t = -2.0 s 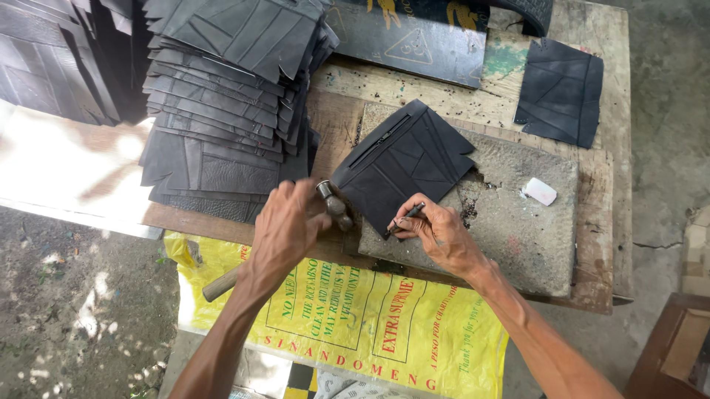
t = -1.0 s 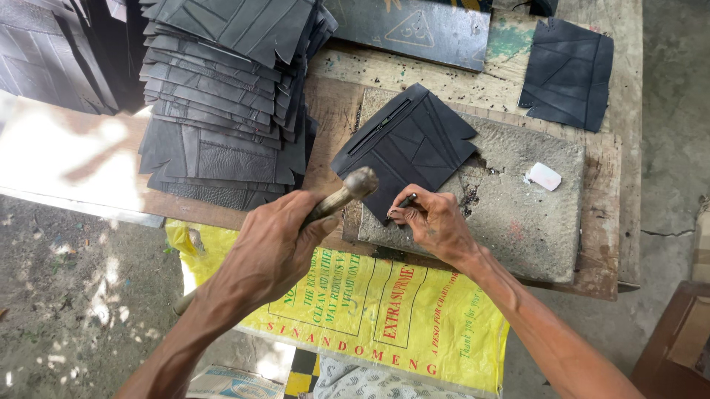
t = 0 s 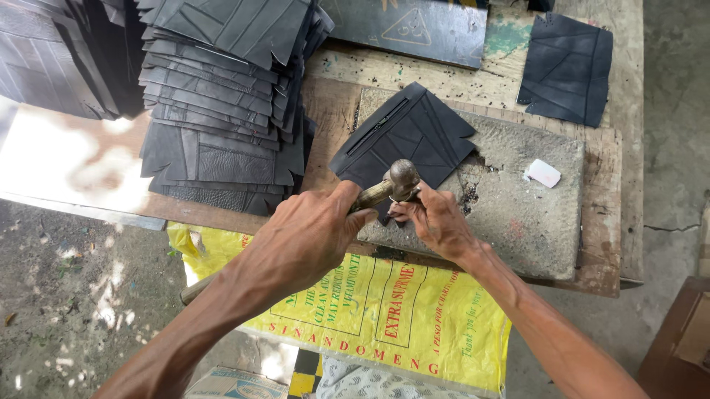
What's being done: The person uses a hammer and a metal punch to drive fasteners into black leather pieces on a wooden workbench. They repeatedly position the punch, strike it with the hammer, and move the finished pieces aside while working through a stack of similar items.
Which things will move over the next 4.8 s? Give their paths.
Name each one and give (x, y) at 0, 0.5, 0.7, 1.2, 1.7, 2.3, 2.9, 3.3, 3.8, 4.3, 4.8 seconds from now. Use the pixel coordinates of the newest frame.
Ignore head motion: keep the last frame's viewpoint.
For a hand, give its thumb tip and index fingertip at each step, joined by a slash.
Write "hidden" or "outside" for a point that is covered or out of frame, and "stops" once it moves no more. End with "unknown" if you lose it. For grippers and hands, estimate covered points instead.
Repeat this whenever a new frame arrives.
ball-peen hammer with wooden handle: (355, 203) (355, 199) (355, 200) (381, 205) (360, 193) (364, 187) (378, 181) (362, 191) (362, 192) (383, 180) (346, 198)
slim metal punch: (403, 204) (405, 201) (405, 201) (405, 200) (405, 199) (406, 195) (405, 197) (405, 198) (405, 198) (410, 196) (416, 194)
left hand: (370, 212)/(345, 220) (368, 212)/(342, 214) (372, 212)/(345, 216) (401, 214)/(378, 216) (375, 204)/(343, 211) (384, 201)/(351, 208) (404, 187)/(388, 179) (377, 205)/(348, 209) (377, 206)/(349, 210) (401, 193)/(386, 180) (355, 206)/(334, 211)
right hand: (398, 204)/(397, 200) (402, 199)/(399, 199) (399, 202)/(398, 204) (397, 210)/(393, 204) (404, 193)/(404, 197) (401, 197)/(398, 201) (396, 203)/(395, 192) (404, 191)/(401, 193) (405, 193)/(402, 197) (402, 195)/(401, 192) (410, 191)/(407, 195)

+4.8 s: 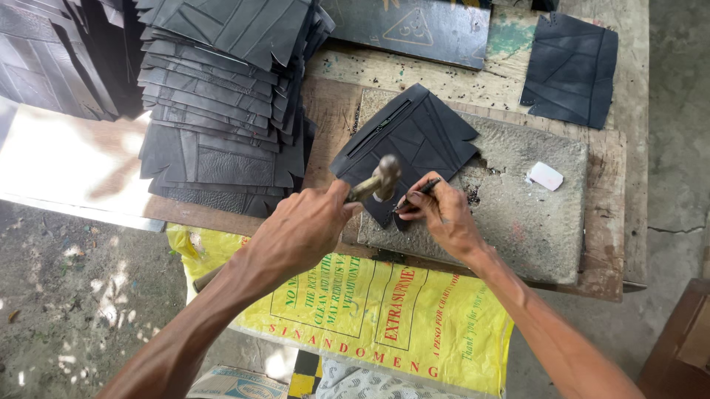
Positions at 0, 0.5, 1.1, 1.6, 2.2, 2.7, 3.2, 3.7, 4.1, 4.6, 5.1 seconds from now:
ball-peen hammer with wooden handle: (346, 198) (356, 177) (365, 186) (368, 190) (371, 203) (370, 197) (369, 195) (371, 203) (365, 198) stops
slim metal punch: (417, 194) (417, 202) (417, 204) (416, 205) (408, 208) (413, 203) (413, 203) (407, 207) (412, 204) stops
left hand: (355, 206)/(334, 211) (375, 185)/(350, 184) (386, 193)/(358, 191) (390, 199)/(364, 194) (389, 211)/(362, 214) (385, 206)/(356, 211) (390, 205)/(360, 204) (390, 210)/(360, 210) (381, 206)/(352, 210) (387, 204)/(358, 204) (381, 206)/(354, 210)
right hand: (411, 191)/(407, 195) (410, 204)/(410, 208) (410, 207)/(407, 208) (415, 211)/(407, 207) (410, 213)/(406, 204) (414, 201)/(409, 204) (410, 204)/(403, 207) (406, 209)/(406, 205) (412, 200)/(410, 203) stops

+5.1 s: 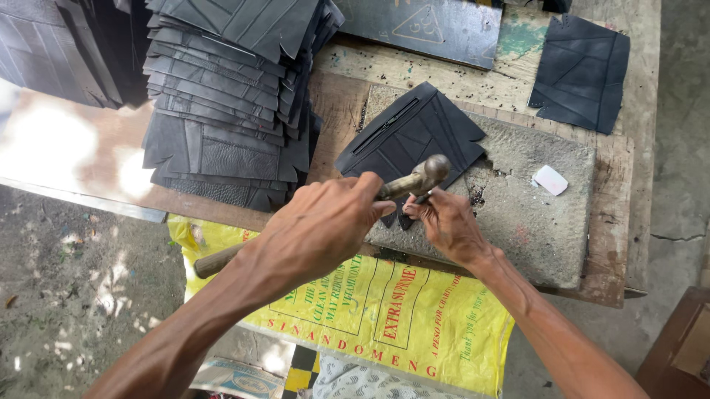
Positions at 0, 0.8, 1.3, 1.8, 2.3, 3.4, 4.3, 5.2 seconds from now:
ball-peen hammer with wooden handle: (375, 196) (377, 186) (365, 198) (335, 163) (343, 138) (330, 106) (350, 114) (352, 210)
slim metal punch: (419, 201) (418, 196) (423, 196) (409, 306) (505, 208) (410, 199) (409, 206) (410, 206)
black leather panel with zipper: (412, 150) (412, 150) (412, 150) (412, 146) (414, 153) (374, 148) (378, 154) (378, 154)
left hand: (388, 206)/(361, 209) (397, 201)/(368, 196) (372, 209)/(351, 211) (355, 174)/(331, 178) (348, 157)/(342, 146) (319, 108)/(338, 95) (371, 128)/(351, 114) (365, 226)/(347, 212)
right hand: (413, 203)/(413, 200) (413, 199)/(410, 196) (420, 192)/(419, 195) (408, 303)/(406, 317) (504, 204)/(502, 204) (403, 202)/(401, 204) (413, 206)/(400, 212) (406, 212)/(397, 212)

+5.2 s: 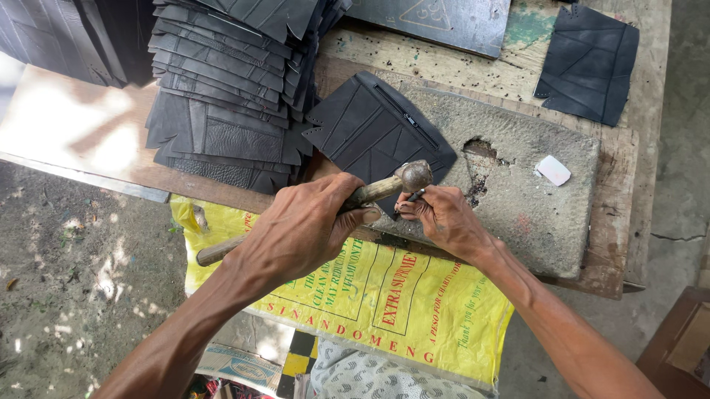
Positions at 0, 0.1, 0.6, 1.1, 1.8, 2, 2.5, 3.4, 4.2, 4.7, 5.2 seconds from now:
ball-peen hammer with wooden handle: (353, 199) (354, 202) (378, 193) (364, 195) (369, 189) (386, 178) (362, 188) (373, 178) (366, 184) (366, 186) (379, 179)
slim metal punch: (412, 198) (410, 201) (410, 200) (411, 200) (411, 200) (416, 196) (415, 192) (415, 191) (421, 186) (421, 188) (414, 189)
left hand: (366, 216)/(348, 202) (369, 218)/(351, 204) (406, 208)/(383, 195) (380, 208)/(348, 212) (386, 205)/(354, 206) (403, 197)/(394, 174) (375, 201)/(347, 203) (392, 192)/(364, 189) (377, 199)/(349, 200) (378, 201)/(351, 202) (396, 197)/(373, 185)
right hand: (407, 205)/(398, 204) (410, 206)/(398, 202) (407, 208)/(403, 199) (411, 200)/(411, 199) (405, 207)/(402, 206) (408, 203)/(406, 192) (414, 190)/(409, 188) (409, 196)/(405, 197) (418, 184)/(409, 182) (422, 186)/(408, 185) (410, 192)/(405, 191)

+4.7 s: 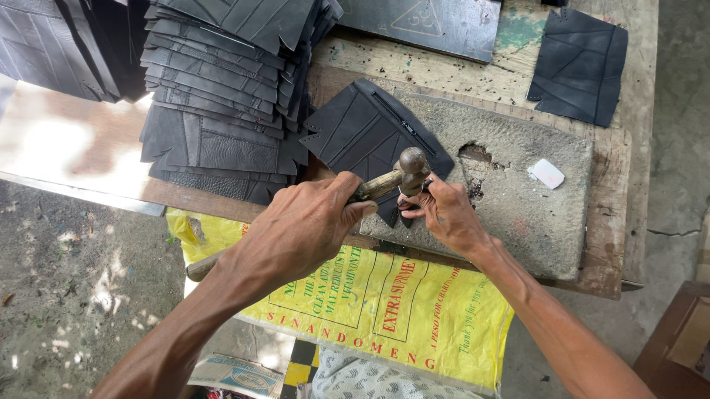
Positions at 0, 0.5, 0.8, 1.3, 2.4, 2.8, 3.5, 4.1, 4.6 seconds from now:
ball-peen hammer with wooden handle: (359, 193) (371, 187) (374, 197) (336, 207) (364, 183) (386, 173) (366, 192) (385, 182) (366, 193)
slim metal punch: (416, 192) (408, 193) (406, 203) (427, 201) (420, 203) (416, 208) (421, 201) stops
left hand: (372, 208)/(344, 209) (388, 204)/(365, 192) (389, 196)/(369, 199) (339, 213)/(329, 213) (389, 191)/(365, 190) (406, 192)/(396, 159) (385, 203)/(357, 206) (407, 196)/(399, 178) (383, 202)/(357, 210)
right hand: (416, 191)/(402, 189) (404, 196)/(400, 195) (402, 203)/(400, 200) (422, 202)/(416, 205) (421, 207)/(408, 206) (419, 213)/(411, 203) (422, 200)/(413, 196) (419, 206)/(409, 196) (419, 198)/(414, 193)

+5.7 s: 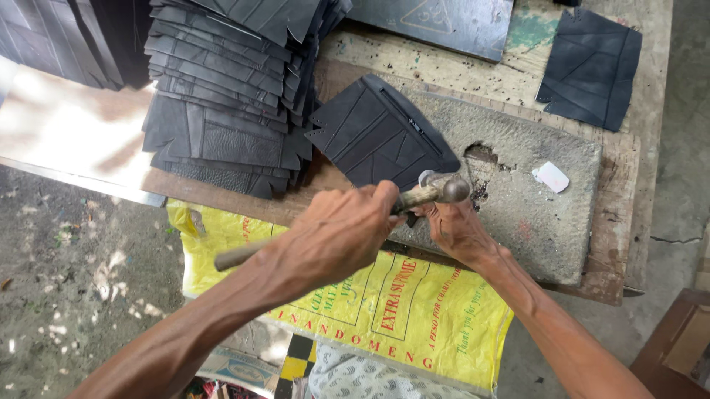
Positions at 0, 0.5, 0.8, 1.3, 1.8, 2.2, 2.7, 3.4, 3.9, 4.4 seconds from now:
ball-peen hammer with wooden handle: (388, 205) (377, 190) (377, 192) (405, 178) (352, 197) (294, 237) (295, 239) (290, 247) (259, 250) (319, 198)
slim metal punch: hidden (431, 194) (430, 195) (434, 190) (438, 186) (464, 150) (609, 99) (301, 46) (512, 137) (493, 146)
black leather panel with zipper: (383, 144) (383, 144) (383, 144) (383, 144) (383, 144) (383, 142) (537, 27) (592, 67) stops
black leather panel with zipper: (250, 7) (250, 7) (250, 7) (250, 7) (250, 7) (250, 7) (250, 7) outside (362, 82) (411, 169)
left hand: (408, 209)/(381, 207) (394, 202)/(365, 204) (392, 204)/(363, 204) (422, 200)/(402, 185) (362, 211)/(344, 210) (310, 246)/(308, 222) (302, 252)/(304, 219) (307, 260)/(305, 236) (279, 255)/(275, 246) (355, 203)/(329, 204)
right hand: (424, 201)/(416, 201) (423, 196)/(420, 194) (421, 196)/(418, 192) (418, 199)/(419, 197) (432, 178)/(433, 192) (423, 178)/(452, 139) (565, 104)/(587, 85) (296, 64)/(294, 29) (496, 117)/(492, 120) (481, 149)/(488, 130)

